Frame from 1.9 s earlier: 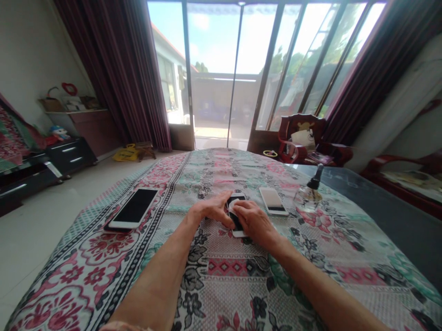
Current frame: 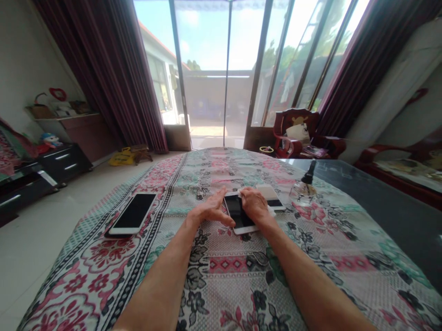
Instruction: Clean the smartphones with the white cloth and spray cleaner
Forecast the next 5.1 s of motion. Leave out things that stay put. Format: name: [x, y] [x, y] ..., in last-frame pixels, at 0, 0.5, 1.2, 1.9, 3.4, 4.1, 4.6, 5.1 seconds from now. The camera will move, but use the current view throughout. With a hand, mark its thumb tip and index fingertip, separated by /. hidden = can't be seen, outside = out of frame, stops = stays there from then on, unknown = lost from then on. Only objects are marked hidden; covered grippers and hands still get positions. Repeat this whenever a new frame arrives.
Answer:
white cloth: [241, 193] [226, 196] [235, 225] [251, 219] [236, 197] [247, 195] [233, 203] [242, 201]
right hand: [241, 195]/[237, 196] [232, 199]/[224, 199] [245, 232]/[231, 235] [258, 224]/[247, 227] [244, 200]/[233, 199] [252, 201]/[244, 202] [242, 207]/[232, 209] [250, 203]/[241, 205]

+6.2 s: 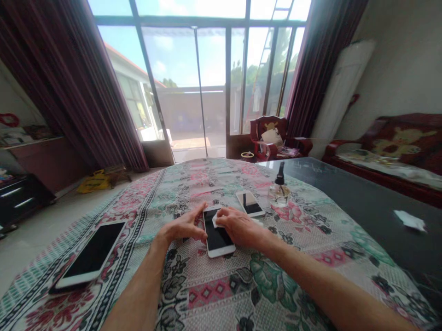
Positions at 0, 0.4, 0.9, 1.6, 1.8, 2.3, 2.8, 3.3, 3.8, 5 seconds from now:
white smartphone: [218, 231] [217, 232] [217, 231] [217, 229] [217, 227] [216, 230] [218, 230] [218, 230] [218, 230] [206, 230]
white cloth: [216, 220] [211, 221] [212, 226] [215, 234] [206, 238] [212, 240] [223, 228] [218, 214] [218, 212] hidden
left hand: [206, 238]/[206, 202] [205, 238]/[205, 203] [204, 236]/[206, 202] [201, 233]/[207, 203] [201, 233]/[208, 202] [201, 230]/[207, 203] [203, 231]/[207, 202] [202, 232]/[209, 202] [202, 232]/[209, 203] [219, 234]/[215, 204]
right hand: [223, 226]/[221, 232] [218, 230]/[214, 235] [222, 231]/[219, 238] [225, 234]/[225, 246] [217, 241]/[211, 251] [224, 242]/[215, 250] [232, 229]/[223, 239] [224, 219]/[218, 223] [223, 217]/[215, 219] [234, 217]/[226, 215]

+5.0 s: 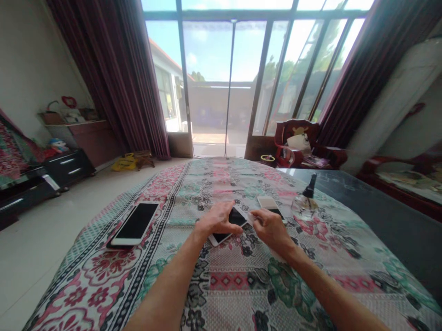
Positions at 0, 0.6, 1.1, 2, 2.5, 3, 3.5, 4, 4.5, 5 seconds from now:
white smartphone: [227, 226] [222, 218] [222, 216] [224, 216] [214, 217] [223, 222] [232, 227] [233, 230] [227, 222] [226, 215]
left hand: [240, 233]/[238, 204] [237, 231]/[238, 204] [235, 228]/[239, 202] [231, 229]/[237, 202] [226, 217]/[222, 200] unknown
right hand: [256, 220]/[248, 216] [249, 224]/[249, 220] [252, 226]/[250, 229] [247, 218]/[243, 214] [248, 224]/[242, 222] [248, 225]/[243, 223] [248, 223]/[243, 220] [250, 222]/[244, 219] [248, 220]/[244, 219] [250, 213]/[246, 213]

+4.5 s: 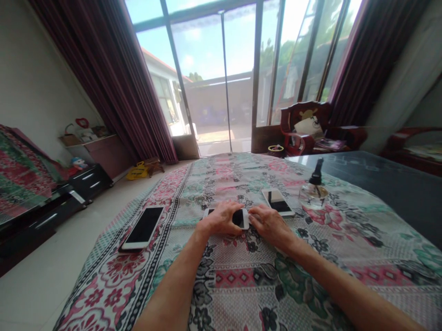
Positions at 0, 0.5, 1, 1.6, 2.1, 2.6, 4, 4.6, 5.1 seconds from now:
white smartphone: [230, 219] [227, 212] [227, 210] [227, 210] [229, 211] [232, 214] [227, 210] stops
left hand: [241, 232]/[246, 207] [231, 224]/[239, 199] [233, 221]/[238, 195] [233, 221]/[239, 196] [236, 225]/[242, 197] [238, 227]/[244, 198] [232, 222]/[239, 196] [232, 225]/[241, 199] [230, 225]/[240, 198]

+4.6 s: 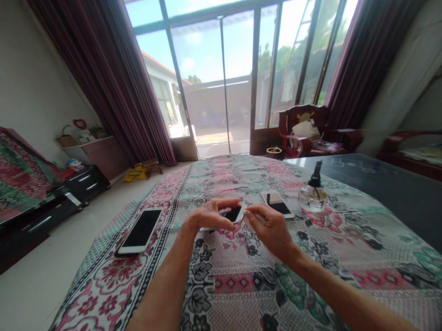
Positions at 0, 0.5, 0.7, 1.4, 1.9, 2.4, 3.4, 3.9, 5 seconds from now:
white smartphone: [228, 216] [227, 215] [228, 217] [223, 213] [231, 218] [229, 217] [241, 208] [260, 194] [273, 202]
left hand: [232, 228]/[240, 201] [229, 228]/[240, 200] [226, 231]/[240, 204] [231, 227]/[238, 200] [233, 234]/[245, 204] [209, 208]/[213, 203] [240, 208]/[240, 202] [258, 196]/[258, 189] [270, 200]/[270, 200]
right hand: [248, 212]/[245, 214] [246, 214]/[242, 216] [251, 209]/[247, 211] [251, 224]/[252, 235] [257, 217]/[255, 221] [245, 232]/[241, 212] [242, 228]/[246, 206] [267, 204]/[266, 193] [289, 200]/[281, 199]

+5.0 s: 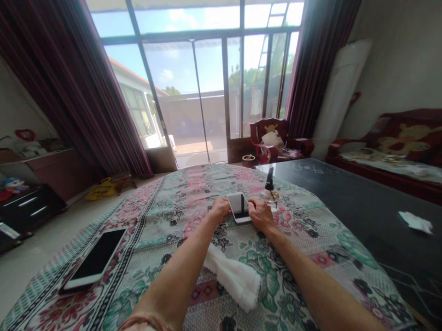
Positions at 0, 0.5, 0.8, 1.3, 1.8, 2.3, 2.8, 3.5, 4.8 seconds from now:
white smartphone: [97, 257] [97, 257] [97, 257] [97, 257] [97, 257] [97, 257] [98, 252] [116, 242] [197, 231]
left hand: [236, 205]/[236, 206] [236, 208]/[237, 206] [230, 210]/[230, 210] [170, 242]/[177, 239] [157, 245]/[167, 235] [118, 259]/[95, 247] [106, 266]/[93, 247] [123, 252]/[112, 233] [201, 242]/[189, 223]
right hand: [251, 203]/[246, 203] [249, 204]/[245, 203] [246, 203]/[245, 201] [218, 228]/[217, 230] [214, 226]/[218, 234] [135, 234]/[131, 228] [120, 239]/[118, 228] [134, 226]/[134, 218] [212, 224]/[211, 214]

